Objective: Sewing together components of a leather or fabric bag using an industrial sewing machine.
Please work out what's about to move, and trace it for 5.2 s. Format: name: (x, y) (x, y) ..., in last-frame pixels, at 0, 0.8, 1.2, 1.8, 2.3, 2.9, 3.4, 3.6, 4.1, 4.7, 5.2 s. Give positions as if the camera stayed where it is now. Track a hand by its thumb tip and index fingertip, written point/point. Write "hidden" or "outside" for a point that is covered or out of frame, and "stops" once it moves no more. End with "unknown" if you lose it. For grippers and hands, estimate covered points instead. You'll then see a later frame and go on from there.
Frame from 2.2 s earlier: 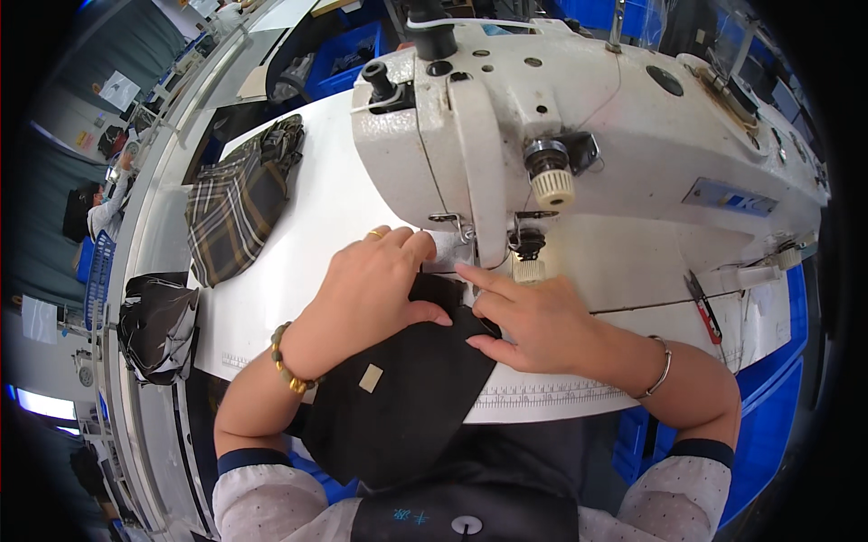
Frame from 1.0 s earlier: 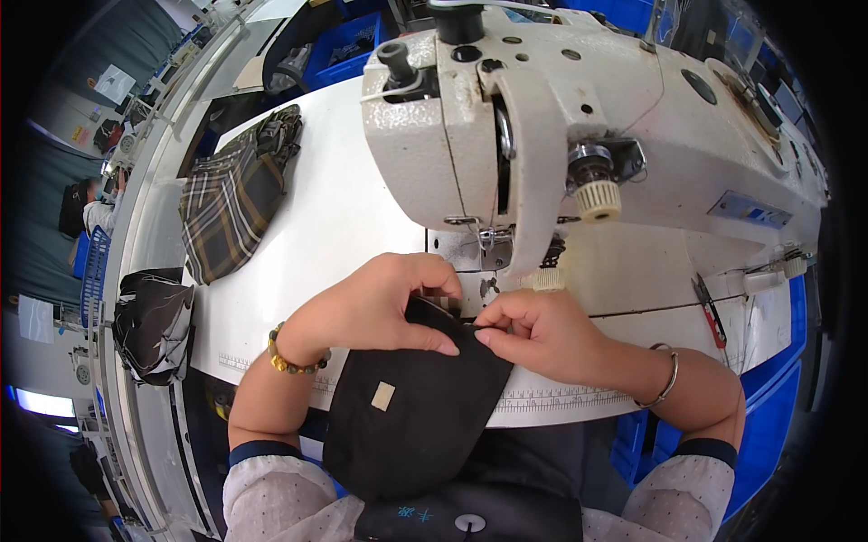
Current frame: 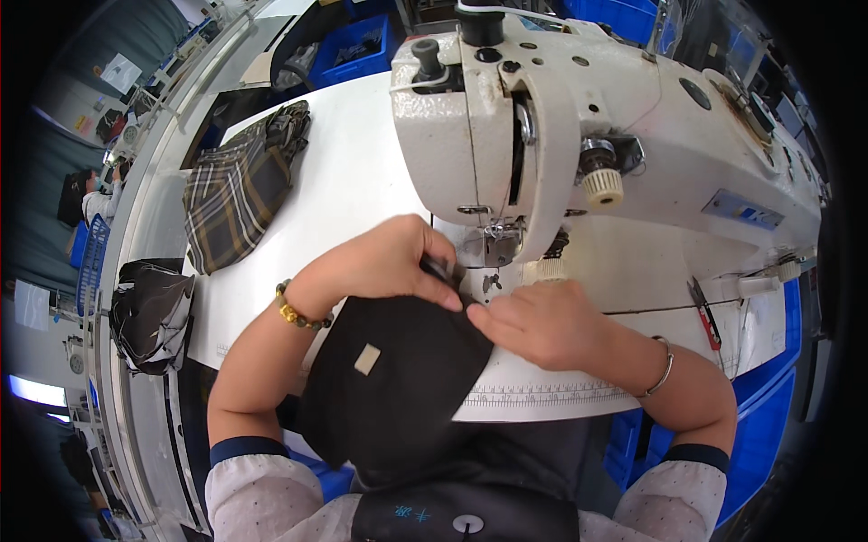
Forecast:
black fabric bag panel: (392, 373) (383, 256) (384, 233) (385, 242) (379, 231) (399, 294) (417, 307) (416, 307) (418, 308) (420, 275) (426, 249)
left hand: (451, 301)/(447, 275) (460, 266)/(472, 234) (460, 266)/(473, 234) (467, 290)/(479, 265) (461, 267)/(470, 247) (459, 295)/(467, 260) (446, 422)/(451, 358) (432, 418)/(441, 399) (447, 398)/(472, 364) (457, 333)/(480, 294) (454, 282)/(466, 257)
right hand: (497, 328)/(477, 313) (514, 280)/(492, 252) (516, 295)/(493, 266) (514, 305)/(514, 301) (517, 302)/(496, 272) (513, 301)/(503, 278) (517, 305)/(506, 283) (510, 330)/(511, 323) (486, 421)/(483, 400) (493, 369)/(487, 335) (499, 337)/(495, 303)

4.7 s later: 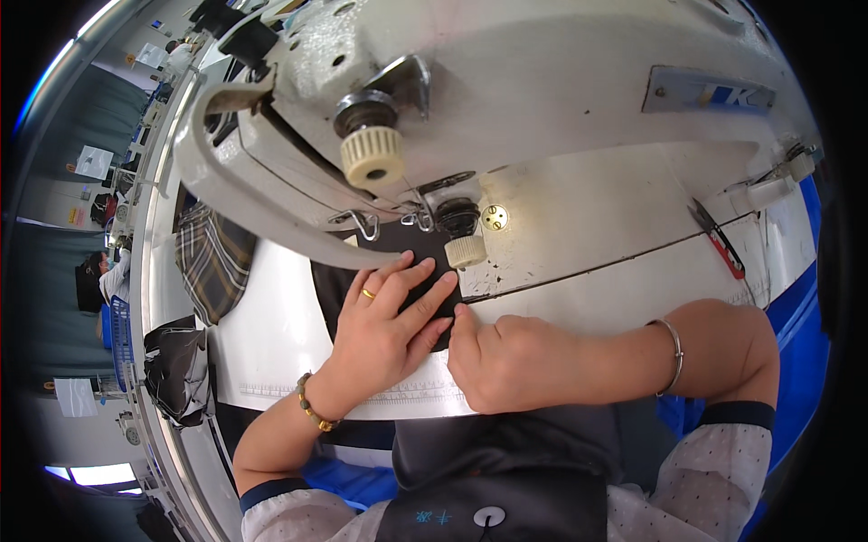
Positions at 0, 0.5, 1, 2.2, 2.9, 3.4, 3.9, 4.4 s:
black fabric bag panel: (384, 278) (387, 249) (353, 241) (361, 275) (364, 317) (540, 366) (786, 408) hidden
left hand: (442, 325)/(452, 280) (427, 273)/(430, 245) (426, 272)/(432, 249) (456, 300)/(447, 242) (460, 347)/(451, 306) (528, 503)/(543, 455) outside unknown
right hand: (487, 355)/(468, 323) (487, 319)/(472, 285) (491, 311)/(486, 299) (511, 273)/(519, 270) (541, 255)/(552, 250) (641, 378)/(669, 296) unknown

